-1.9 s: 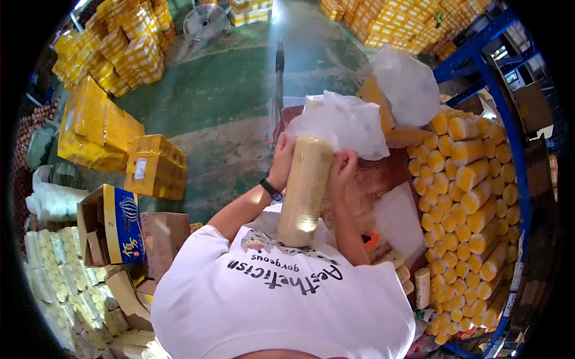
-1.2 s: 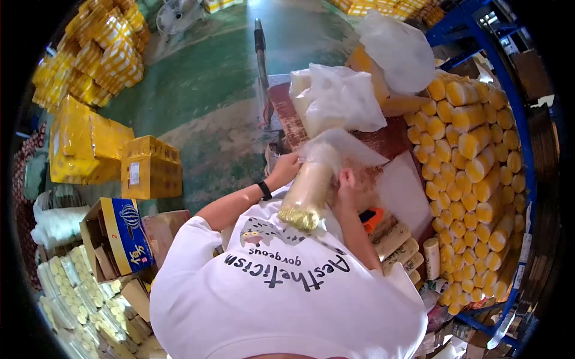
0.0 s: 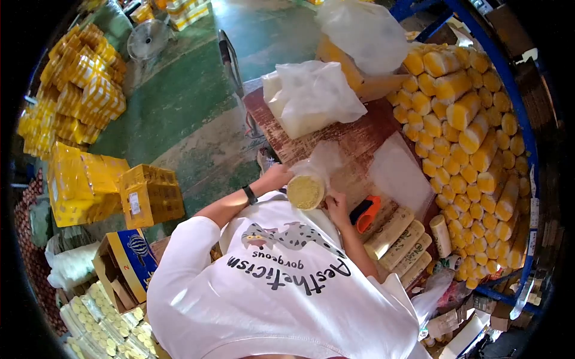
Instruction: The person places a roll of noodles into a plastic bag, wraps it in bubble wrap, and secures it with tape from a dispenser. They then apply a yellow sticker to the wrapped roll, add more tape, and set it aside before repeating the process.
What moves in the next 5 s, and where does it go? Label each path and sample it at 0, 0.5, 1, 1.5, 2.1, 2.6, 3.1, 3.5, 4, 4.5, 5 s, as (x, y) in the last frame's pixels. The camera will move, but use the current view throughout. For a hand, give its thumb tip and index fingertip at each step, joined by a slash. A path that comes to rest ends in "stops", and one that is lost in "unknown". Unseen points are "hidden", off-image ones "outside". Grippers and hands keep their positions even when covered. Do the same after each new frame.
cylindrical noodle roll: (306, 190) (335, 161) (333, 176) (334, 176) (328, 181) (322, 175) (328, 163) (330, 162) (342, 166) (345, 178) (339, 169)
clear bubble wrap bag: (316, 166) (335, 157) (330, 171) (333, 173) (328, 178) (322, 172) (327, 165) (330, 162) (342, 166) (341, 175) (337, 168)
left hand: (293, 174)/(286, 179) (307, 148)/(305, 153) (347, 164)/(351, 160) (311, 151)/(314, 139) (311, 152)/(311, 148) (296, 143)/(296, 142) (292, 172)/(298, 169) (304, 152)/(305, 146) (341, 176)/(349, 153) (327, 157)/(327, 156) (317, 147)/(320, 142)
right hand: (326, 196)/(323, 196) (368, 174)/(371, 167) (376, 184)/(377, 181) (372, 161)/(382, 162) (369, 177)/(370, 178) (347, 168)/(345, 164) (353, 195)/(348, 186) (357, 172)/(358, 166) (370, 174)/(367, 169) (387, 189)/(395, 154) (365, 181)/(368, 177)

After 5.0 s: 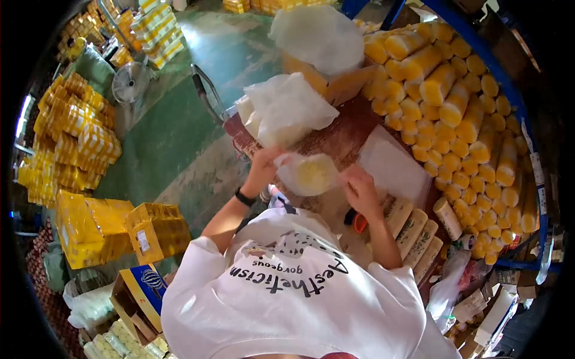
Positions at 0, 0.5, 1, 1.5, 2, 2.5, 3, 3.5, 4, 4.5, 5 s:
cylindrical noodle roll: (312, 174) (318, 178) (321, 183) (322, 174) (310, 176) (303, 174) (299, 175) (300, 176) (313, 181) (317, 178) (302, 175)
clear bubble wrap bag: (309, 174) (316, 176) (316, 180) (322, 174) (310, 176) (303, 174) (299, 175) (300, 176) (312, 180) (315, 177) (302, 175)
left hand: (286, 158)/(288, 153) (290, 170)/(292, 164) (307, 164)/(307, 162) (287, 172)/(292, 169) (292, 182)/(301, 177) (279, 184)/(281, 180) (281, 168)/(278, 167) (274, 166)/(271, 163) (299, 187)/(308, 169) (293, 190)/(306, 167) (300, 182)/(314, 172)
right hand: (340, 181)/(342, 177) (352, 170)/(355, 163) (320, 162)/(323, 157) (363, 177)/(361, 169) (325, 196)/(327, 177) (326, 192)/(321, 186) (321, 174)/(320, 169) (323, 171)/(327, 168) (322, 164)/(327, 158) (359, 166)/(361, 165) (313, 195)/(325, 184)

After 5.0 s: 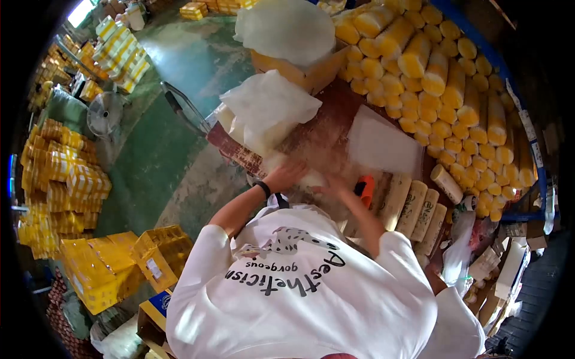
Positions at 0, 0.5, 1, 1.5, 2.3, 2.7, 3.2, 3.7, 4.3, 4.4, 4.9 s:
cylindrical noodle roll: (296, 172) (319, 158) (315, 152) (307, 164) (303, 164) (308, 163) (300, 166) (309, 163) stops
clear bubble wrap bag: (296, 172) (320, 158) (313, 152) (305, 164) (301, 164) (306, 163) (298, 166) (308, 163) stops
orange and blue tape dispenser: (363, 191) (363, 191) (368, 194) (368, 189) (326, 179) (330, 186) (336, 169) (335, 170) (334, 169) (333, 169) (332, 175)
left hand: (296, 179)/(307, 166) (325, 156)/(340, 155) (306, 164)/(328, 144) (299, 174)/(319, 160) (312, 148)/(317, 144) (322, 163)/(327, 159) (308, 165)/(308, 150) (340, 144)/(337, 143) (334, 144)/(333, 143) (330, 143)/(329, 143) (321, 147)/(321, 149)
right hand: (312, 190)/(321, 175) (303, 168)/(303, 172) (342, 188)/(354, 184) (363, 196)/(373, 195) (329, 192)/(330, 187) (330, 201)/(331, 193) (332, 184)/(334, 174) (333, 186)/(335, 175) (332, 185)/(332, 174) (333, 185)/(333, 176) (332, 184)/(330, 183)

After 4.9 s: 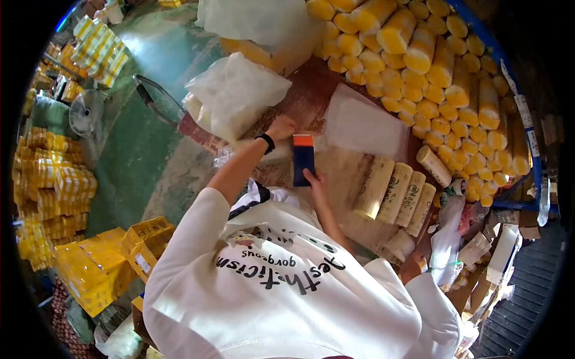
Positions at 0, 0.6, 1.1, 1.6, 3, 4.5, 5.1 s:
cylindrical noodle roll: (276, 148) (275, 148) (274, 147) (277, 144) (266, 156) (273, 137) (257, 152)
clear bubble wrap bag: (274, 149) (273, 149) (273, 148) (275, 145) (264, 156) (271, 136) (255, 152)
orange and blue tape dispenser: (304, 160) (307, 175) (312, 180) (310, 176) (308, 177) (306, 172) (301, 152)
left hand: (293, 130)/(294, 132) (298, 135)/(292, 135) (301, 142)/(299, 123) (267, 159)/(279, 148) (270, 174)/(276, 146) (263, 156)/(274, 128) (267, 171)/(270, 143)
right hand: (305, 169)/(303, 168) (310, 181)/(309, 181) (312, 179)/(313, 185) (310, 176)/(310, 180) (305, 181)/(307, 185) (303, 170)/(303, 180) (297, 149)/(301, 157)

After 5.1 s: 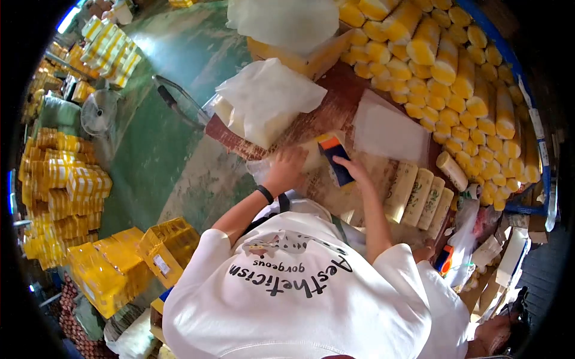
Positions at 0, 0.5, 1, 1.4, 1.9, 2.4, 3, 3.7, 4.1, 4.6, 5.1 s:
cylindrical noodle roll: (299, 161) (296, 148) (301, 147) (303, 152) (298, 140) (307, 156) (300, 136) (302, 136) (303, 132) (302, 142) (301, 143)
clear bubble wrap bag: (297, 161) (294, 149) (300, 148) (302, 153) (297, 141) (305, 157) (298, 137) (300, 137) (301, 133) (300, 143) (299, 144)
orange and blue tape dispenser: (337, 160) (331, 151) (339, 179) (339, 181) (332, 156) (342, 183) (326, 140) (336, 156) (345, 157) (353, 156) (362, 150)
left hand: (303, 178)/(307, 151) (299, 161)/(299, 135) (295, 165)/(299, 138) (302, 175)/(300, 143) (291, 154)/(296, 133) (298, 178)/(307, 148) (295, 153)/(294, 128) (293, 154)/(293, 125) (297, 155)/(290, 124) (298, 160)/(309, 134) (327, 148)/(326, 125)
right hand: (334, 157)/(336, 164) (329, 149)/(332, 155) (337, 181)/(339, 188) (336, 182)/(341, 188) (329, 155)/(333, 158) (339, 182)/(339, 186) (323, 139)/(328, 144) (329, 151)/(335, 144) (339, 159)/(352, 155) (357, 148)/(352, 158) (371, 141)/(366, 157)

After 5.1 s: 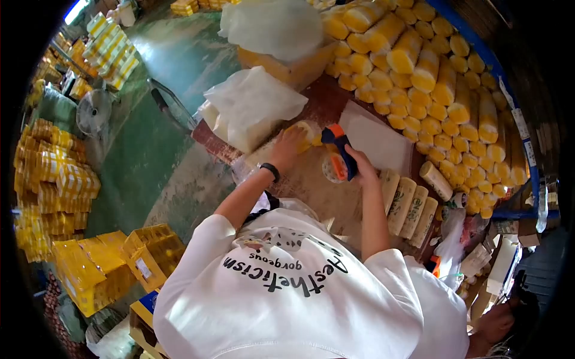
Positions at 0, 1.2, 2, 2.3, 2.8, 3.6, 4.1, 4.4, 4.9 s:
orange and blue tape dispenser: (339, 153) (335, 177) (313, 188) (313, 186) (322, 193) (319, 189) (322, 191) (316, 189) (317, 158)
left hand: (306, 153)/(305, 130) (309, 139)/(309, 141) (302, 161)/(307, 161) (277, 132)/(279, 132) (296, 139)/(297, 136) (300, 141)/(298, 124) (304, 149)/(306, 151) (299, 166)/(301, 165) (296, 128)/(294, 128)
right hand: (347, 145)/(343, 160) (345, 183)/(338, 176) (313, 203)/(326, 183) (314, 200)/(326, 185) (323, 202)/(331, 194) (321, 198)/(328, 192) (323, 202)/(331, 186) (318, 198)/(326, 184) (318, 160)/(322, 166)

